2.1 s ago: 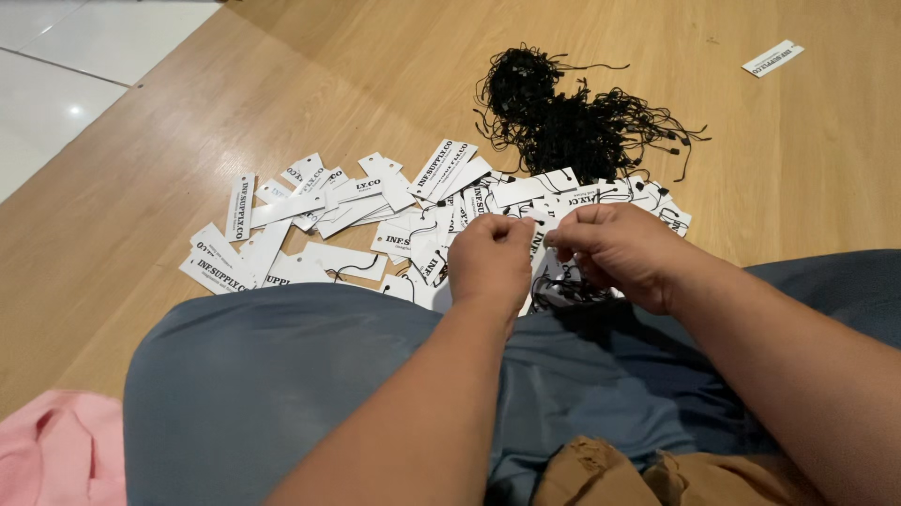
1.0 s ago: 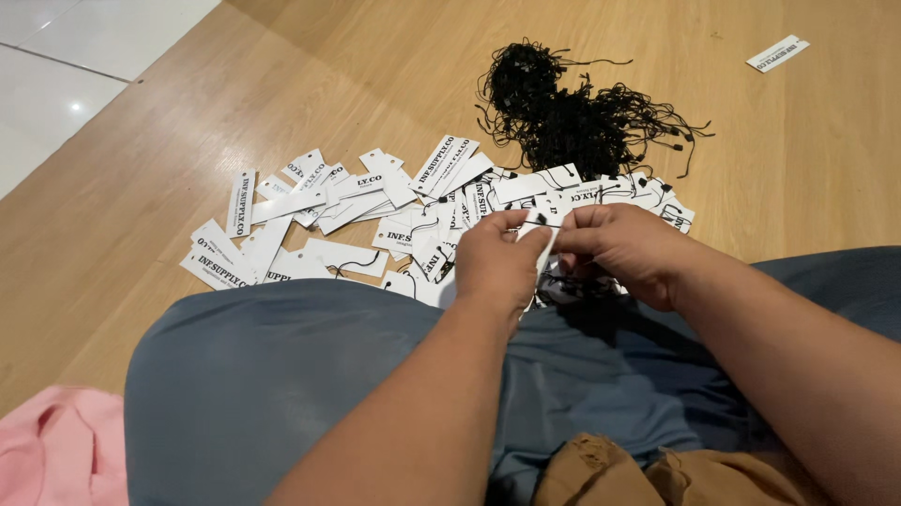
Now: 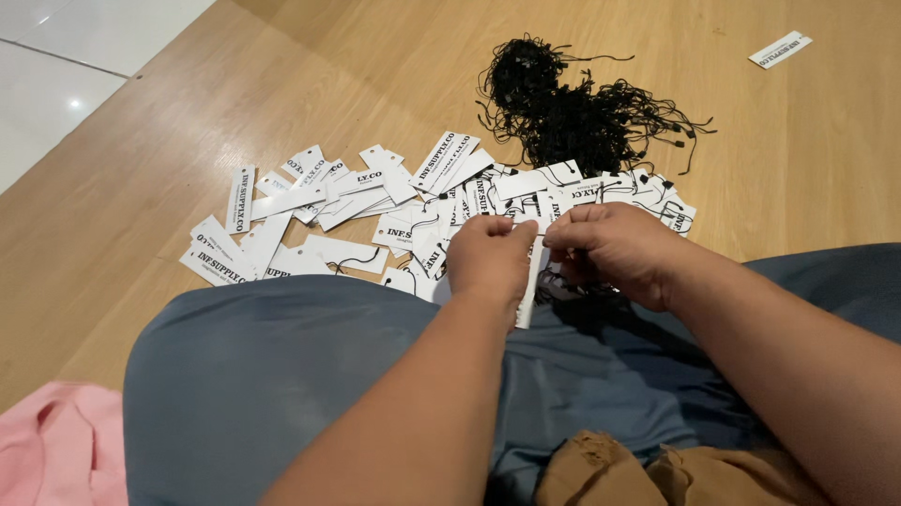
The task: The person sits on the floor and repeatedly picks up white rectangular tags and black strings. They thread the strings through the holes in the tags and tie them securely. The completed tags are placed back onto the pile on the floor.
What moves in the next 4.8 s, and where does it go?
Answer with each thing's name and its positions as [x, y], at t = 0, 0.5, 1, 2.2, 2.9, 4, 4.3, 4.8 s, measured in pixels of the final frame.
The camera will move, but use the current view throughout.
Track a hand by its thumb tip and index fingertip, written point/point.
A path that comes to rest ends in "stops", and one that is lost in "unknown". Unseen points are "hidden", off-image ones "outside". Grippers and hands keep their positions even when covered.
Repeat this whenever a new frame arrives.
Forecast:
white rectangular tag: [534, 273] [539, 272] [553, 259] hidden [546, 256] [536, 264] [555, 262] [561, 262]
black string with clasp: [542, 235] [552, 232] hidden hidden [546, 226] [537, 230] [541, 225] [549, 216]
left hand: [532, 228]/[515, 230] [551, 219]/[540, 231] [579, 228]/[557, 229] [544, 224]/[556, 212] [548, 234]/[528, 228] [530, 235]/[518, 232] [554, 233]/[558, 235] [570, 229]/[551, 236]
right hand: [543, 238]/[552, 246] [555, 239]/[557, 245] [553, 235]/[557, 246] [550, 245]/[552, 256] [547, 247]/[561, 255] [540, 244]/[547, 251] [565, 239]/[561, 246] [571, 236]/[572, 240]

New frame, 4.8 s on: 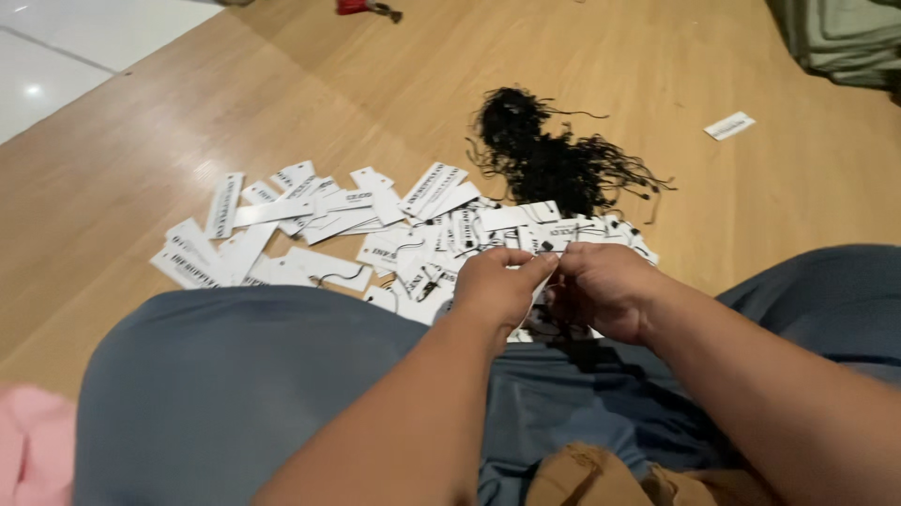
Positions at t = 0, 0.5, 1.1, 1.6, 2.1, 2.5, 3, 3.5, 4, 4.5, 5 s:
white rectangular tag: [536, 291] [534, 272] [551, 206] [594, 171] stops
black string with clasp: [531, 246] [540, 237] [594, 216] [594, 188] stops
white rectangular tag: [425, 188] [425, 188] [425, 188] [425, 188] [425, 188] [425, 188] [425, 188] [425, 188] [425, 188] [403, 199] [402, 204]
black string with clasp: hidden hidden hidden hidden hidden hidden hidden hidden [510, 185] [525, 239] [530, 234]
left hand: [552, 258]/[532, 264] [519, 244]/[525, 249] [480, 280]/[484, 289] [489, 270]/[489, 271] [424, 249]/[393, 235] [423, 246]/[398, 219] [402, 197]/[372, 187] [389, 194]/[365, 181] [393, 223]/[374, 210] [378, 241]/[381, 230] [363, 229]/[374, 232]
right hand: [550, 266]/[550, 270] [542, 231]/[540, 246] [571, 223]/[576, 239] [530, 251]/[512, 233] [547, 257]/[546, 238] [539, 260]/[535, 248] [519, 201]/[522, 199] [503, 172]/[499, 166] [510, 189]/[509, 169] [530, 245]/[524, 237] [535, 234]/[527, 217]

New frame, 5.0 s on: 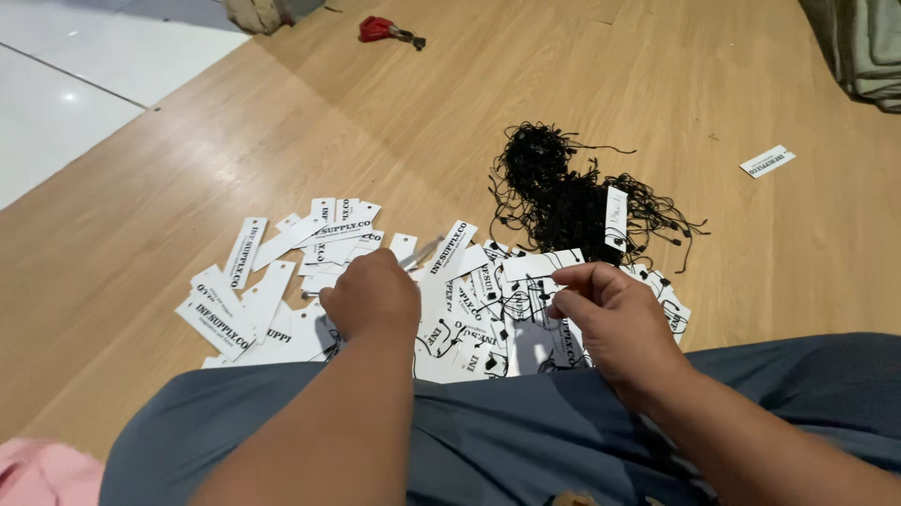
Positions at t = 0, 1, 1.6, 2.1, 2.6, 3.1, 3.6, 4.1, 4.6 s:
white rectangular tag: [420, 254] [524, 253] [538, 265] [549, 269] [544, 265] [548, 248] [542, 274] [550, 286] [543, 287]
black string with clasp: [550, 301] [528, 297] [526, 298] [525, 302] [532, 291] [537, 277] [501, 349] hidden hidden
left hand: [381, 283]/[392, 285] [487, 292]/[491, 288] [509, 296]/[510, 290] [521, 300]/[523, 297] [511, 290]/[513, 290] [489, 288]/[496, 291] [491, 307]/[490, 305] [498, 309]/[496, 307] [493, 305]/[490, 299]
right hand: [555, 302]/[547, 282] [530, 308]/[527, 282] [536, 295]/[541, 282] [527, 305]/[526, 289] [536, 300]/[531, 293] [531, 282]/[540, 280] [504, 352]/[498, 350] [491, 354]/[494, 340] [477, 360]/[483, 347]

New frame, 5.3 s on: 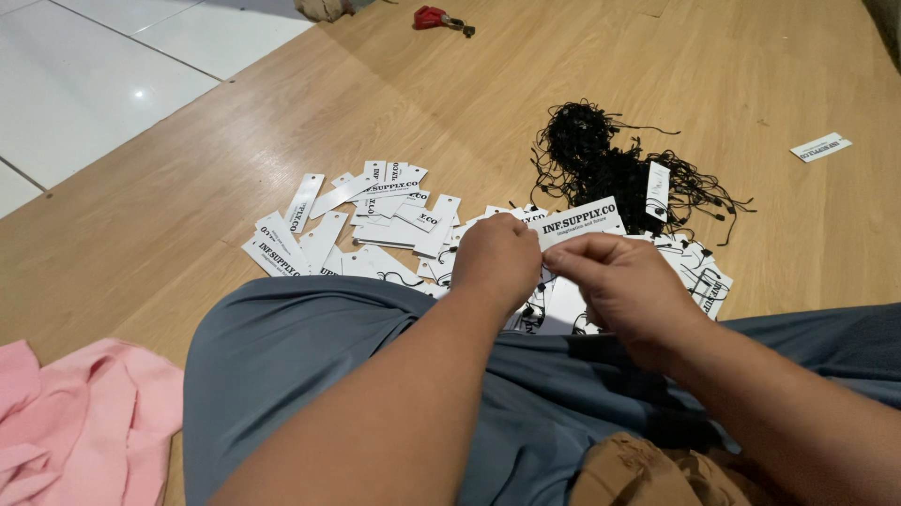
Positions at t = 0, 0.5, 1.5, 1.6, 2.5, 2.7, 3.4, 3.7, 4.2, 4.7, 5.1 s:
white rectangular tag: [577, 225] [579, 227] [586, 218] [591, 220] [568, 233] [576, 228] [539, 292] [521, 290] [524, 290] [560, 285] [530, 292]
black string with clasp: [545, 267] [544, 278] [568, 247] [567, 246] [567, 245] [561, 253] [570, 236] [579, 226] [549, 260] [554, 259] [559, 257]
left hand: [525, 234]/[528, 241] [529, 239]/[533, 241] [547, 244]/[554, 244] [555, 243]/[562, 243] [563, 241]/[564, 244] [570, 235]/[567, 241] [551, 258]/[542, 269] [524, 239]/[525, 246] [538, 241]/[541, 244] [587, 235]/[587, 262] [559, 240]/[536, 248]
right hand: [552, 263]/[547, 261] [536, 275]/[539, 271] [583, 246]/[577, 245] [582, 247]/[577, 246] [570, 238]/[570, 231] [571, 247]/[563, 244] [631, 203]/[637, 208] [619, 212]/[643, 222] [560, 272]/[552, 266] [556, 253]/[557, 257] [564, 264]/[561, 265]

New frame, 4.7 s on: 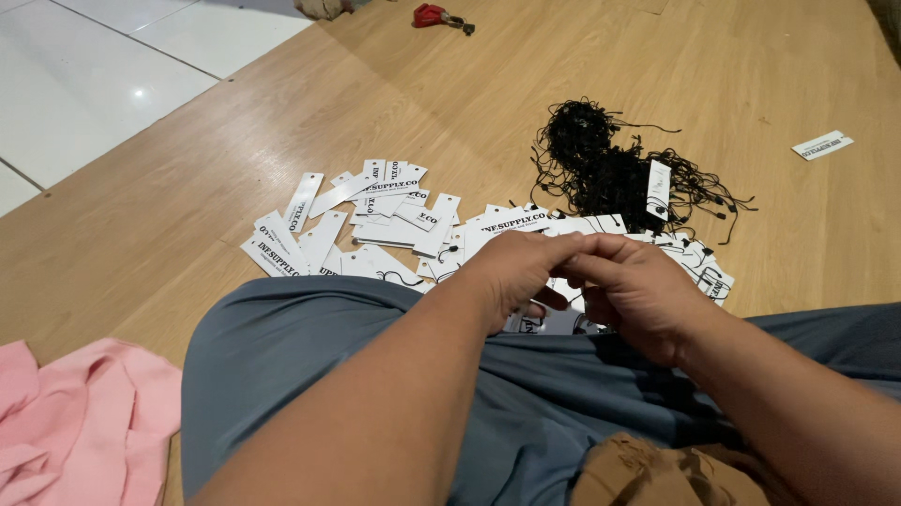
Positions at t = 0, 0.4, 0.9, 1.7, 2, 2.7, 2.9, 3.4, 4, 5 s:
white rectangular tag: [560, 285] [531, 292] [559, 287] [534, 289] [534, 288] [535, 290] [537, 286] [560, 292] [531, 294] [560, 298]
black string with clasp: [555, 258] [560, 257] [559, 252] [559, 245] [559, 243] [562, 239] [562, 234] [561, 243] [561, 252] [562, 251]
left hand: [588, 235]/[588, 262] [560, 239]/[536, 248] [565, 218]/[580, 263] [542, 234]/[541, 246] [543, 224]/[542, 233] [562, 242]/[554, 255] [547, 229]/[549, 242] [585, 239]/[588, 268] [549, 248]/[533, 240] [576, 251]/[566, 269]
right hand: [557, 253]/[558, 256] [565, 264]/[562, 264] [562, 245]/[562, 250] [564, 264]/[565, 268] [562, 263]/[563, 261] [560, 264]/[563, 268] [561, 264]/[564, 266] [551, 261]/[558, 265] [560, 268]/[561, 269] [559, 266]/[566, 278]

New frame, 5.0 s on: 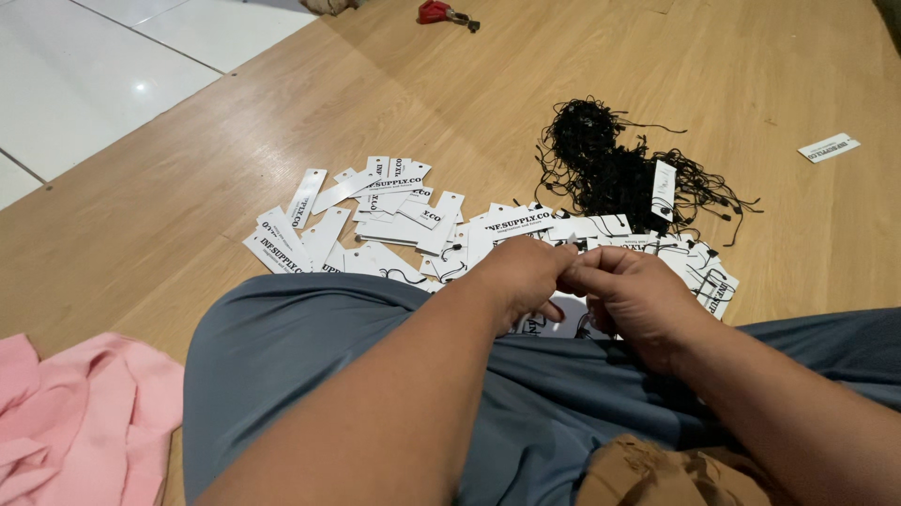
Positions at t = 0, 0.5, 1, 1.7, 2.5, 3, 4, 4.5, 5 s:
white rectangular tag: [563, 298] [535, 297] [539, 295] [541, 289] [539, 288] [529, 287] stops
black string with clasp: [566, 251] [567, 251] [565, 248] [570, 247] [567, 247] [546, 253] [531, 247] stops
left hand: [581, 251]/[569, 269] [558, 254]/[553, 259] [551, 253]/[541, 249] [555, 254]/[551, 253] [542, 254]/[543, 252] [491, 244]/[490, 249] [442, 251]/[417, 212] [425, 234]/[406, 208] [432, 238]/[418, 233]
right hand: [563, 266]/[569, 278] [568, 272]/[569, 278] [570, 276]/[572, 281] [569, 275]/[569, 280] [564, 272]/[564, 278] [550, 270]/[549, 276] [538, 267]/[535, 274] [546, 267]/[543, 272] [549, 267]/[546, 274]

